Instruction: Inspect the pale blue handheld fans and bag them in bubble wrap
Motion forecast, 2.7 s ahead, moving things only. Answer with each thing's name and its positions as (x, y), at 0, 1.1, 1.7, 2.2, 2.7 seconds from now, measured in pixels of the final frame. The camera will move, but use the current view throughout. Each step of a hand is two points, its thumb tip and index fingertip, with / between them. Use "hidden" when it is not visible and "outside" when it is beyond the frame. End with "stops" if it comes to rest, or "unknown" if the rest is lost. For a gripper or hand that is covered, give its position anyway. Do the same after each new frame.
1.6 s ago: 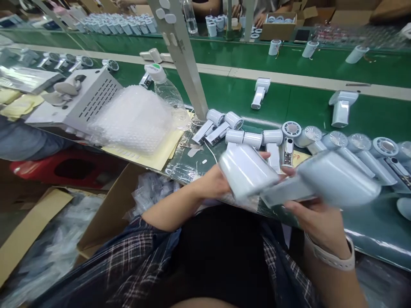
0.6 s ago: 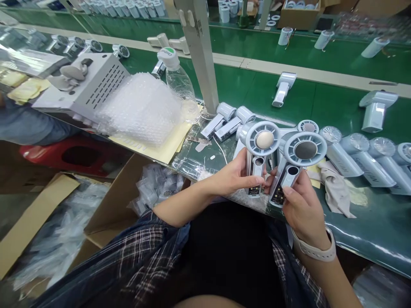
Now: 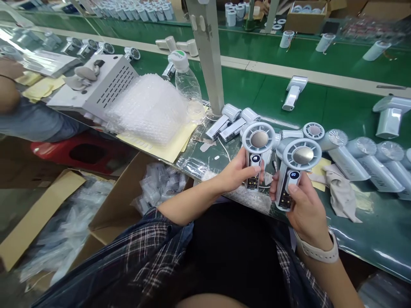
pale blue handheld fan: (257, 152) (264, 160) (277, 157) (295, 168) (304, 170)
pale blue handheld fan: (295, 168) (309, 172) (321, 175) (347, 187) (344, 183)
left hand: (218, 174)/(211, 160) (223, 178)/(216, 163) (215, 167)/(213, 159) (243, 172)/(240, 169) (244, 179)/(236, 163)
right hand: (240, 183)/(236, 176) (248, 182)/(245, 175) (268, 183)/(253, 169) (298, 178)/(261, 177) (300, 177)/(292, 160)

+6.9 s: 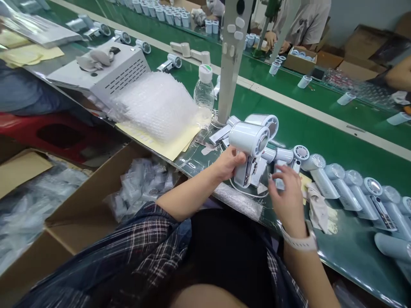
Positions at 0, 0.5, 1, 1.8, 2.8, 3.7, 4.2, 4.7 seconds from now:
pale blue handheld fan: (247, 150) (242, 141) (239, 144) (239, 152) (271, 204) (267, 193) (271, 198) (270, 197)
pale blue handheld fan: (263, 139) (260, 137) (257, 138) (260, 141) (286, 205) (287, 207) (289, 208) (286, 211)
grey wiping cloth: (318, 207) (318, 207) (318, 207) (318, 207) (302, 201) (302, 204) stops
white charging cable: (254, 195) (247, 188) (243, 188) (252, 188) (237, 173) stops
left hand: (197, 154)/(216, 151) (186, 136)/(210, 156) (184, 141)/(203, 157) (178, 151)/(206, 166) (237, 187)/(232, 214) (214, 173)/(221, 208) (220, 177)/(220, 209) (221, 176)/(222, 209)
right hand: (222, 181)/(222, 182) (204, 191)/(202, 200) (209, 188)/(207, 205) (215, 188)/(208, 201) (253, 190)/(249, 173) (276, 194)/(280, 173) (237, 204)/(239, 176) (235, 208)/(251, 181)

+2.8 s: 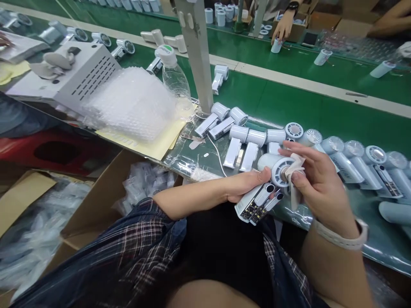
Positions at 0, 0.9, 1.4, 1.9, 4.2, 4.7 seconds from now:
pale blue handheld fan: (262, 184) (254, 173) (260, 177) (258, 177) (249, 150) (245, 148)
pale blue handheld fan: (277, 183) (275, 185) (281, 185) (280, 189) (286, 171) (275, 167)
left hand: (222, 171)/(225, 199) (195, 160)/(210, 195) (202, 163)/(212, 196) (200, 162)/(212, 196) (216, 177)/(211, 155) (214, 173)/(207, 156)
right hand: (241, 172)/(236, 154) (268, 172)/(272, 149) (227, 189)/(231, 159) (226, 193)/(243, 162) (233, 187)/(230, 171) (229, 186)/(226, 170)

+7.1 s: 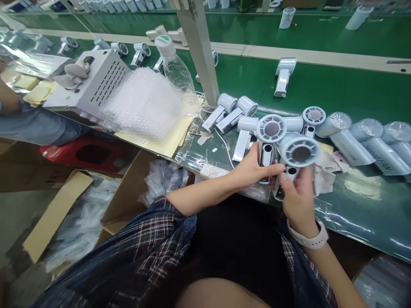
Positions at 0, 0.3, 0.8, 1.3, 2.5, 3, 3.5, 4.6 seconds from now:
pale blue handheld fan: (269, 142) (288, 150) (275, 150) (280, 148) (273, 178) (217, 159) (353, 181) hidden
pale blue handheld fan: (296, 163) (326, 155) (320, 168) (334, 167) hidden hidden (406, 182) hidden
left hand: (239, 167)/(223, 150) (239, 176)/(223, 153) (239, 177)/(231, 162) (228, 165)/(228, 150) (224, 199)/(238, 160) (163, 119)/(182, 104) (260, 210)/(276, 140) (102, 121)/(90, 114)
right hand: (240, 172)/(241, 160) (286, 165)/(260, 159) (278, 169)/(251, 172) (295, 173)/(275, 163) unknown

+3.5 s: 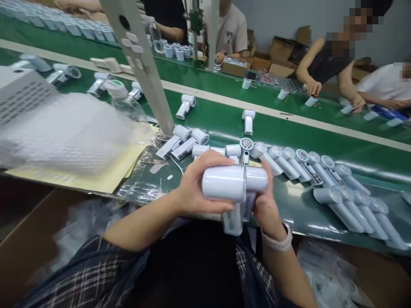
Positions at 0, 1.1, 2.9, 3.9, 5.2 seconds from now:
pale blue handheld fan: (249, 121) hidden (190, 162) (194, 168) (185, 166)
bubble wrap bag: hidden (98, 117) (197, 178) (198, 193) (193, 193)
left hand: (192, 219)/(190, 168) (38, 154)/(21, 146) (161, 154)/(178, 167) (177, 169)/(193, 173) (170, 166)/(182, 180)

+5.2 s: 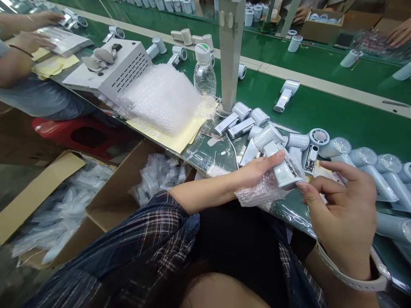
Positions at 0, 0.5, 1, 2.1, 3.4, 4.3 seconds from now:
pale blue handheld fan: (278, 156) (346, 163) (328, 165) (276, 148) (331, 170) (278, 167)
bubble wrap bag: (260, 188) (265, 151) (247, 58) (259, 177) (240, 129) (237, 136)
left hand: (240, 151)/(243, 170) (239, 148)/(245, 128) (220, 127)/(223, 137) (232, 137)/(241, 160) (214, 165)/(213, 159) (223, 153)/(229, 148)

